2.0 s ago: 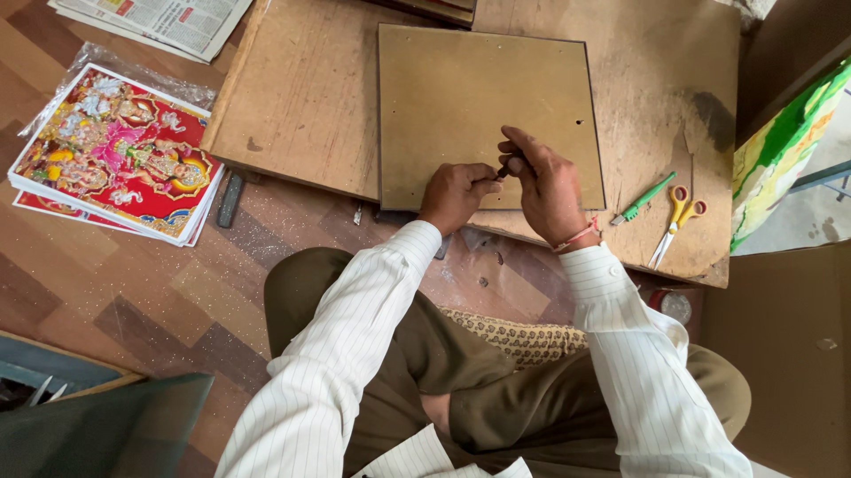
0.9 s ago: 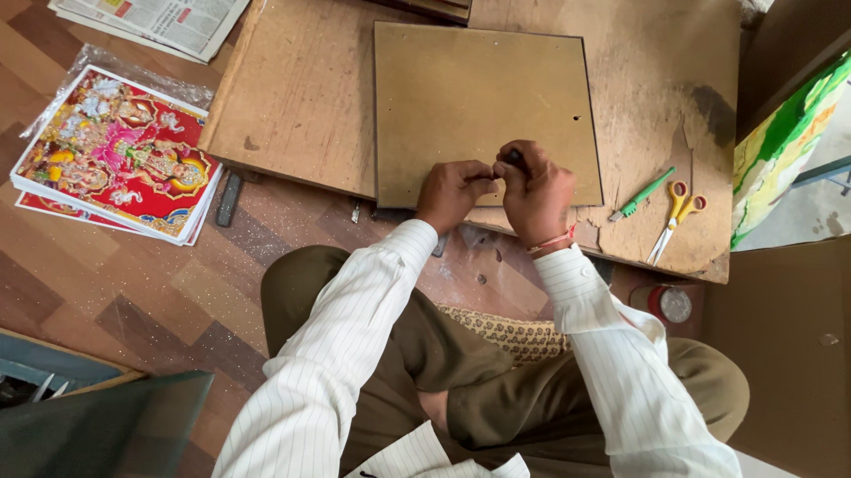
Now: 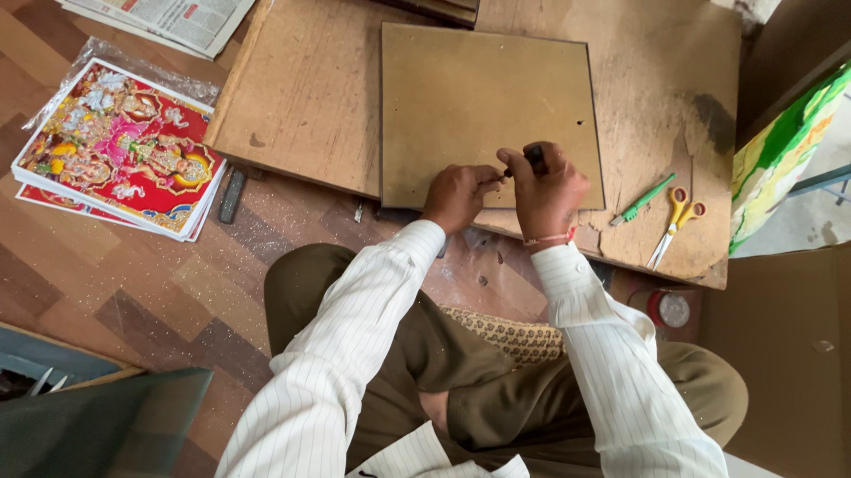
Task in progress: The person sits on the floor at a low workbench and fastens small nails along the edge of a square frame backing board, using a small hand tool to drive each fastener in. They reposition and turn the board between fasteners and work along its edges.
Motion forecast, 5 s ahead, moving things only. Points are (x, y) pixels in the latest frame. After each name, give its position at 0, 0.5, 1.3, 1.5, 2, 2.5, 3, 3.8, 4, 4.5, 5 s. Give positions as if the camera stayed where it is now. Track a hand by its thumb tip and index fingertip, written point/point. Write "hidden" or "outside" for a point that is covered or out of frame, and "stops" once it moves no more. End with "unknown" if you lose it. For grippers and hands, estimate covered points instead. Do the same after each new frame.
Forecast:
brown frame backing board: (489, 118) (494, 124) (513, 126) (515, 124) (518, 124) (516, 133) (519, 135) (521, 141) (521, 143) (514, 137) (520, 145)
black-handled screwdriver: (524, 159) (550, 245) hidden hidden hidden hidden hidden hidden hidden (492, 247) (557, 251)
left hand: (502, 180)/(502, 175) (414, 166)/(384, 138) (465, 213)/(430, 180) (466, 209)/(441, 185) (481, 224)/(471, 216) (479, 228)/(471, 222) (484, 227)/(474, 222) (484, 230)/(477, 226) (482, 231)/(474, 232) (482, 230)/(471, 229) (474, 215)/(479, 210)
right hand: (506, 153)/(526, 157) (549, 244)/(541, 235) (486, 236)/(493, 230) (485, 234)/(496, 230) (484, 231)/(485, 223) (504, 247)/(509, 241) (499, 257)/(501, 248) (516, 268)/(511, 254) (512, 242)/(508, 234) (505, 239)/(492, 229) (535, 240)/(541, 231)

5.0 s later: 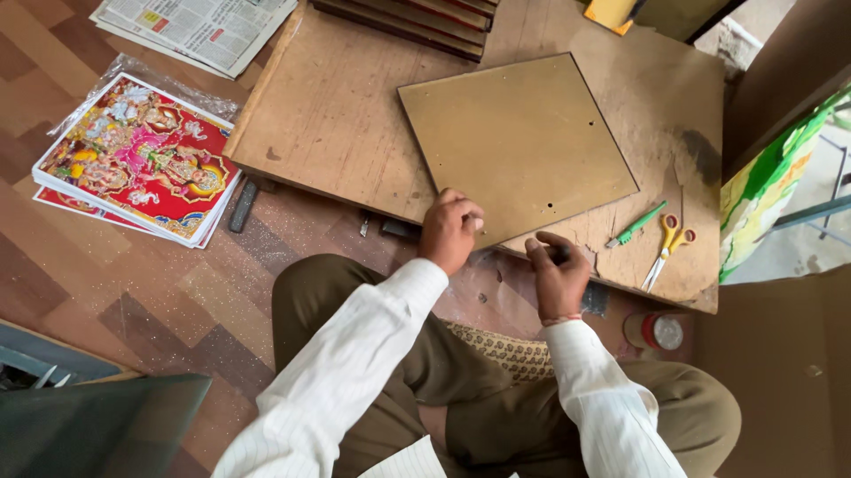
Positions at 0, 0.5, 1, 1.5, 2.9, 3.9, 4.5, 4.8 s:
black-handled screwdriver: (553, 255) (562, 261) (549, 219) (538, 225) (508, 213) stops
left hand: (471, 214)/(475, 210) (486, 222)/(479, 219) (485, 223)/(478, 221) (483, 228)/(478, 225) (478, 223)/(481, 222) (477, 224)/(484, 224) (484, 218)/(496, 217) (494, 225)/(494, 220)
right hand: (531, 243)/(537, 235) (555, 247)/(554, 234) (541, 210)/(565, 177) (533, 221)/(559, 190) (504, 215)/(522, 174) (502, 212)/(519, 184) (500, 213)/(505, 184) (499, 213)/(504, 178)

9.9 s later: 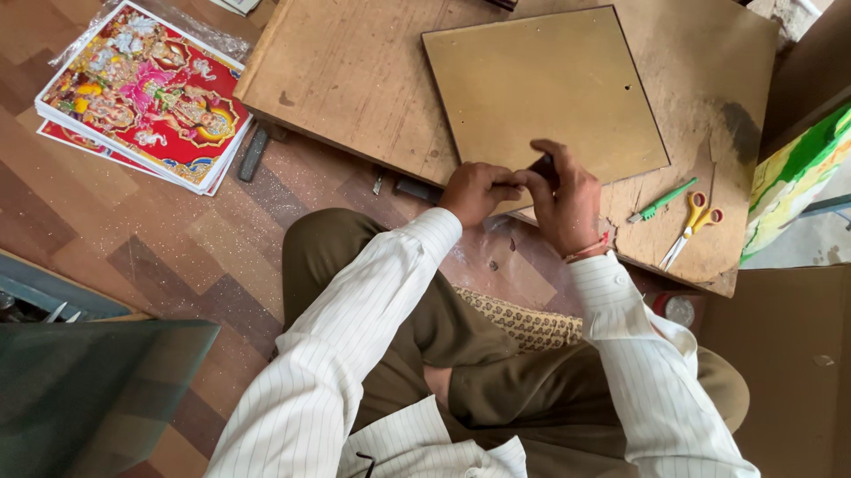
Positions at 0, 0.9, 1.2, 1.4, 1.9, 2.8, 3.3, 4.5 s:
black-handled screwdriver: (537, 169) (514, 173) (516, 173) (516, 174) (521, 172) (529, 175) (525, 171) (527, 166)
right hand: (526, 170)/(535, 146) (516, 179)/(509, 147) (518, 179)/(512, 146) (518, 181)/(512, 149) (522, 178)/(516, 148) (527, 178)/(527, 165) (526, 176)/(522, 149) (524, 174)/(522, 144)

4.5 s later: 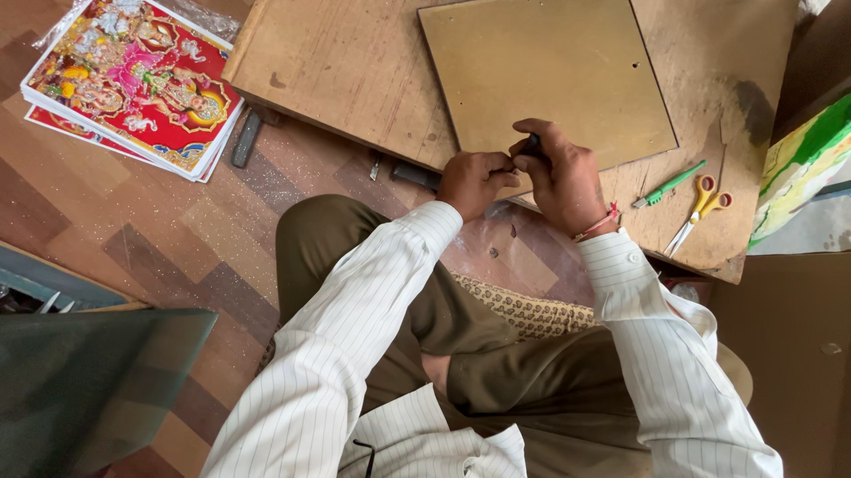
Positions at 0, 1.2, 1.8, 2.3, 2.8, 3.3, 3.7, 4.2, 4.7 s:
brown frame backing board: (547, 88) (551, 91) (551, 90) (552, 91) (551, 92) (549, 90) (557, 84) (571, 77) (587, 82)
black-handled screwdriver: (527, 149) (524, 151) (521, 151) (525, 152) (524, 161) (534, 166) (612, 179) (591, 186) (634, 191)
left hand: (518, 178)/(512, 169) (517, 175)/(512, 167) (516, 177)/(510, 170) (516, 177)/(513, 168) (515, 181)/(511, 173) (515, 181)/(519, 172) (513, 139)/(517, 124) (471, 55)/(448, 14) (470, 132)/(455, 113)
right hand: (524, 158)/(521, 126) (526, 160)/(514, 134) (527, 163)/(511, 130) (523, 158)/(518, 129) (519, 170)/(519, 155) (525, 164)/(532, 158) (592, 172)/(598, 163) (568, 178)/(571, 172) (610, 173)/(609, 179)

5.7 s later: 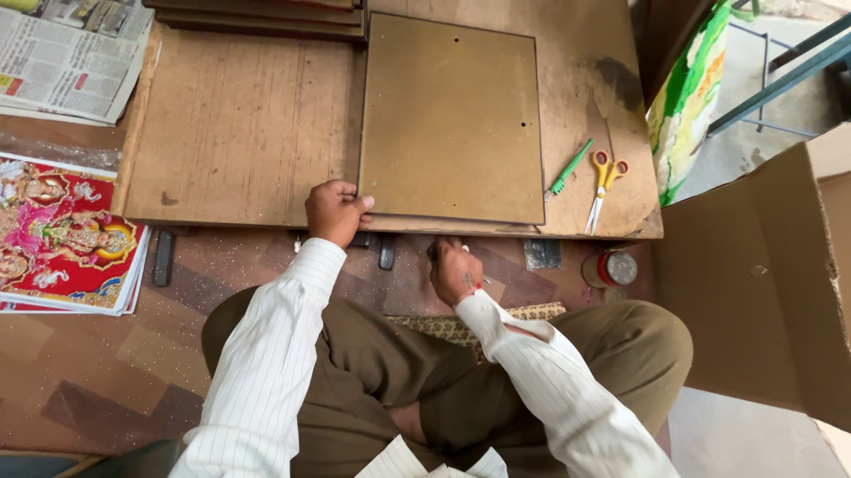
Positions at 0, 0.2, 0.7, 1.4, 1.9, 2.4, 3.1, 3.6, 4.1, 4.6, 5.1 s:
black-handled screwdriver: (435, 251) (460, 242) (484, 189) (475, 179) (475, 179) (529, 181) (519, 175) (497, 166) (488, 168) stops
left hand: (372, 193)/(362, 186) (372, 191)/(363, 186) (368, 199)/(371, 191) (368, 198)/(370, 187) (375, 177)/(369, 157) (454, 192)/(450, 190) (457, 203)/(457, 192) (448, 203)/(456, 197) stops
right hand: (424, 250)/(432, 244) (444, 243)/(448, 236) (464, 200)/(467, 198) (458, 197)/(468, 197) (454, 199)/(465, 193) (518, 174)/(510, 171) (512, 182)/(538, 134) (489, 173)/(514, 132) (483, 177)/(505, 139) (479, 176)/(504, 140) (477, 174)/(498, 138)

